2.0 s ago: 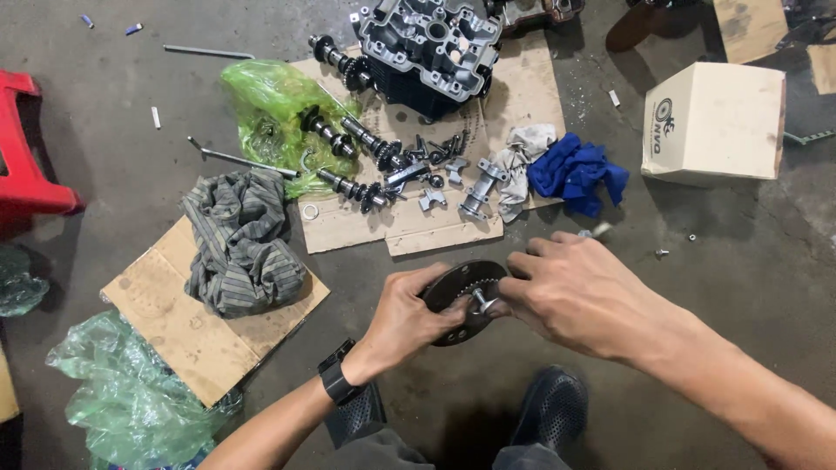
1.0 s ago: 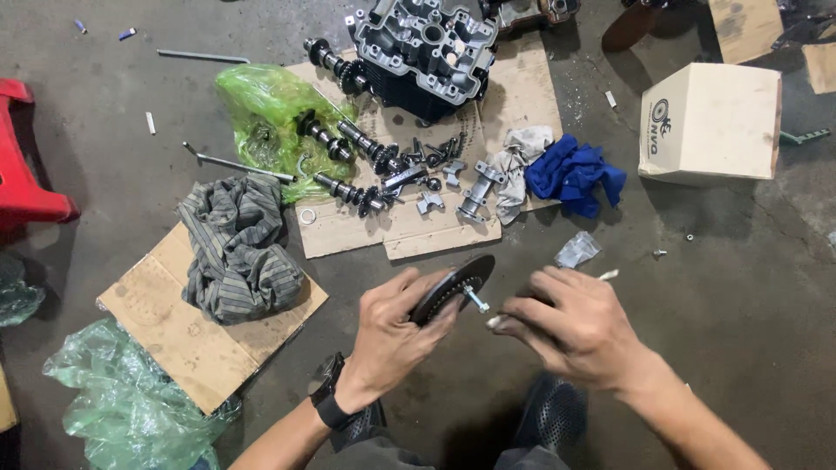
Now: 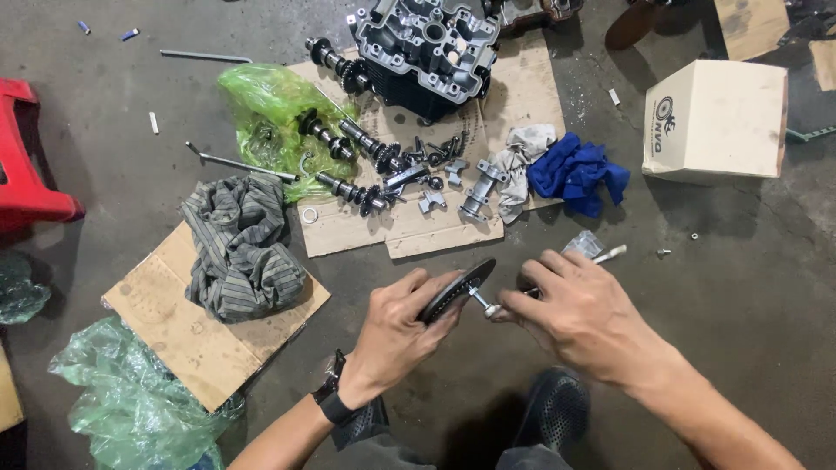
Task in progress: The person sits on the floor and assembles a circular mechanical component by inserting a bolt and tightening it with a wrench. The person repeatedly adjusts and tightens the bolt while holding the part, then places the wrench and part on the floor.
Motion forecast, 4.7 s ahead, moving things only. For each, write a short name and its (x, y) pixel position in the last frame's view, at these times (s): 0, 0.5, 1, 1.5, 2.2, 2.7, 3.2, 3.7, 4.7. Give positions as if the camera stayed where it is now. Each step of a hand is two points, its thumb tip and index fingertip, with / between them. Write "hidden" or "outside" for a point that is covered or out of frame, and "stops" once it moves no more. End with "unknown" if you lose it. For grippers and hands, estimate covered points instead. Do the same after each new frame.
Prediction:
dark round metal plate with sprocket: (458, 291) (452, 283) (458, 282) (458, 294) (461, 290) (460, 277) (457, 282) (459, 287) (458, 274)
silver bolt: (481, 299) (473, 288) (478, 287) (479, 292) (479, 283) (470, 267) (469, 273) (473, 280) (476, 275)
small silver wrench: (558, 279) (510, 330) (504, 306) (549, 272) (548, 265) (490, 305) (506, 283) (538, 258) (490, 305)
left hand: (459, 306)/(462, 268) (450, 298)/(449, 262) (458, 297)/(459, 266) (457, 288)/(463, 263) (458, 278)/(464, 264) (453, 269)/(458, 256) (456, 279)/(463, 265) (454, 278)/(459, 262) (459, 286)/(459, 261)
right hand: (507, 318)/(506, 298) (495, 327)/(486, 326) (486, 312)/(485, 307) (495, 308)/(503, 290) (496, 299)/(507, 283) (491, 293)/(484, 310) (478, 291)/(484, 288) (491, 290)/(499, 274) (497, 301)/(492, 294)

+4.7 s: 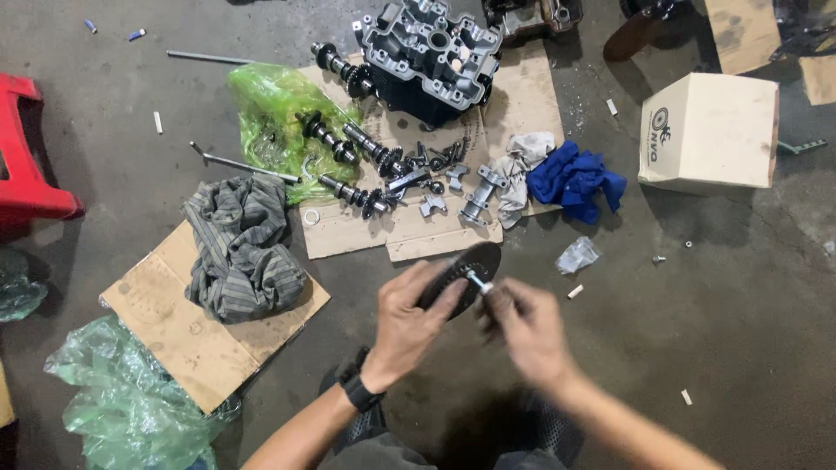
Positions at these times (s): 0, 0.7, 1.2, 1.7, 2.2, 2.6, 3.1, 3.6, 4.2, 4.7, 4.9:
dark round metal plate with sprocket: (461, 279) (465, 285) (468, 293) (462, 283) (457, 293) (456, 297) (459, 298) stops
silver bolt: (478, 281) (483, 288) (485, 292) (461, 268) (448, 280) (444, 288) (448, 290) (451, 292) stops
small silver wrench: (491, 311) (507, 306) (551, 287) (520, 299) (520, 302) (518, 303) (520, 305) stops
left hand: (462, 291)/(462, 267) (468, 296)/(467, 271) (467, 292)/(470, 267) (432, 272)/(450, 268) (434, 295)/(443, 279) (445, 308)/(444, 284) (436, 298)/(443, 272) (440, 301)/(446, 274) (441, 305)/(445, 276) (446, 309)/(448, 274) (455, 311)/(450, 274)
right hand: (498, 306)/(493, 300) (498, 302)/(491, 305) (501, 308)/(506, 296) (464, 311)/(487, 271) (486, 304)/(487, 281) (488, 316)/(492, 285) (488, 317)/(496, 284) (495, 310)/(496, 287) stops

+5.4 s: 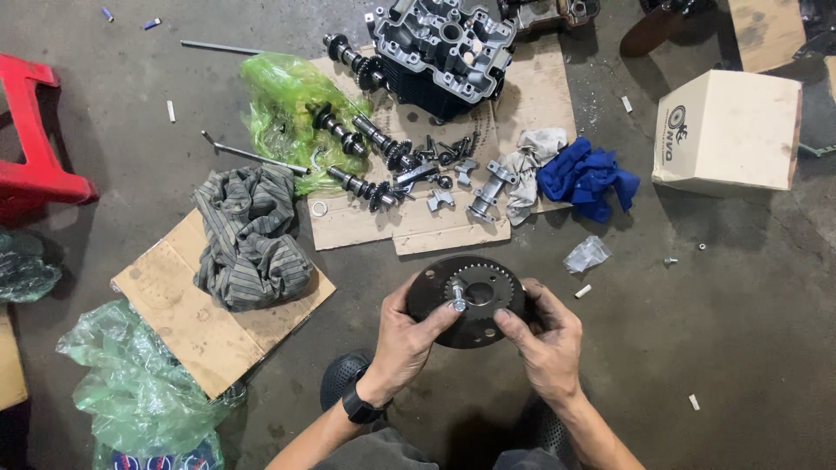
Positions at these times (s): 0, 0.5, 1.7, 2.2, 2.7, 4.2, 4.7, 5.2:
dark round metal plate with sprocket: (466, 302) (466, 301) (448, 284) (459, 297) (469, 275) (461, 288) (471, 275) (463, 296)
silver bolt: (458, 298) (457, 293) (460, 290) (473, 311) (485, 279) (477, 293) (487, 280) (476, 291)
small silver wrench: (532, 311) (531, 310) (553, 309) (540, 271) (478, 333) (547, 279) (479, 331) (550, 278)
left hand: (456, 310)/(456, 278) (456, 306)/(454, 271) (450, 293)/(447, 276) (459, 315)/(458, 289) (469, 290)/(468, 279) (456, 295)/(459, 269) (467, 291)/(470, 262) (463, 295)/(468, 274)
right hand: (498, 313)/(502, 291) (499, 311)/(502, 289) (544, 297)/(539, 281) (513, 318)/(504, 305) (488, 298)/(480, 307) (496, 309)/(506, 294) (493, 299)/(484, 309) (493, 310)/(499, 289)

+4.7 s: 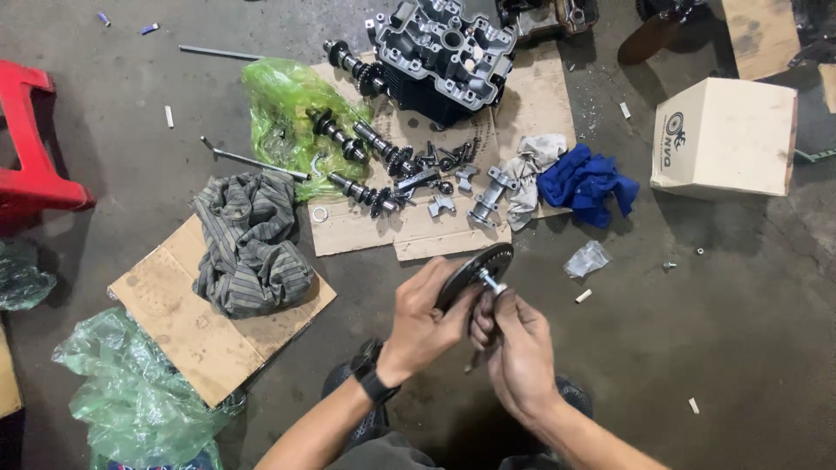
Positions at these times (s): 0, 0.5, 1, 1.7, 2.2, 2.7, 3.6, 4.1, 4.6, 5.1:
dark round metal plate with sprocket: (475, 275) (467, 297) (466, 277) (462, 303) (467, 307) stops
silver bolt: (491, 281) (482, 291) (473, 272) (453, 295) (456, 296) (457, 297) (466, 298) stops
small silver wrench: (483, 332) (554, 278) (488, 314) (523, 306) (526, 318) (525, 321) stops
left hand: (472, 291)/(475, 263) (468, 296)/(472, 275) (464, 282)/(467, 266) (455, 305)/(453, 277) (458, 308)/(453, 277) (459, 310)/(454, 281) (446, 317)/(454, 281) stops
right hand: (497, 300)/(488, 309) (499, 309)/(504, 289) (481, 291)/(478, 308) (489, 320)/(495, 285) (500, 323)/(508, 283) (505, 314)/(507, 286) stops

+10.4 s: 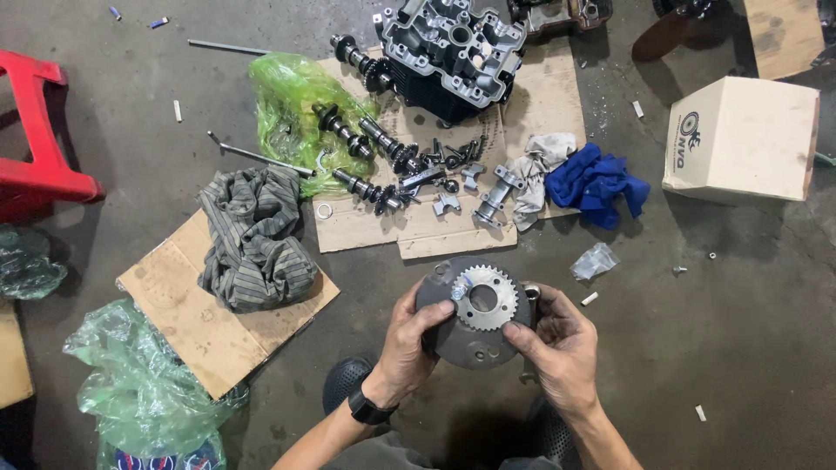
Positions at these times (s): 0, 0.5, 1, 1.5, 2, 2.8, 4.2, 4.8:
dark round metal plate with sprocket: (474, 311) (474, 311) (478, 314) (478, 316) (477, 317) (476, 317) (508, 355) (508, 371)
silver bolt: (461, 290) (461, 290) (474, 317) (473, 313) (470, 312) (470, 309) hidden hidden
small silver wrench: (532, 328) (534, 327) (572, 327) (573, 329) (571, 328) (571, 328) (591, 350) (604, 366)
left hand: (446, 306)/(460, 277) (452, 308)/(464, 278) (467, 328)/(469, 293) (464, 327)/(468, 293) (463, 327)/(468, 294) (463, 325)/(468, 292) (481, 360)/(483, 350) (484, 398)/(484, 401)
right hand: (507, 328)/(516, 292) (510, 330)/(521, 290) (520, 326)/(530, 304) (519, 327)/(530, 302) (518, 327)/(528, 304) (517, 327)/(528, 304) (540, 324)/(544, 307) (540, 345)/(554, 324)

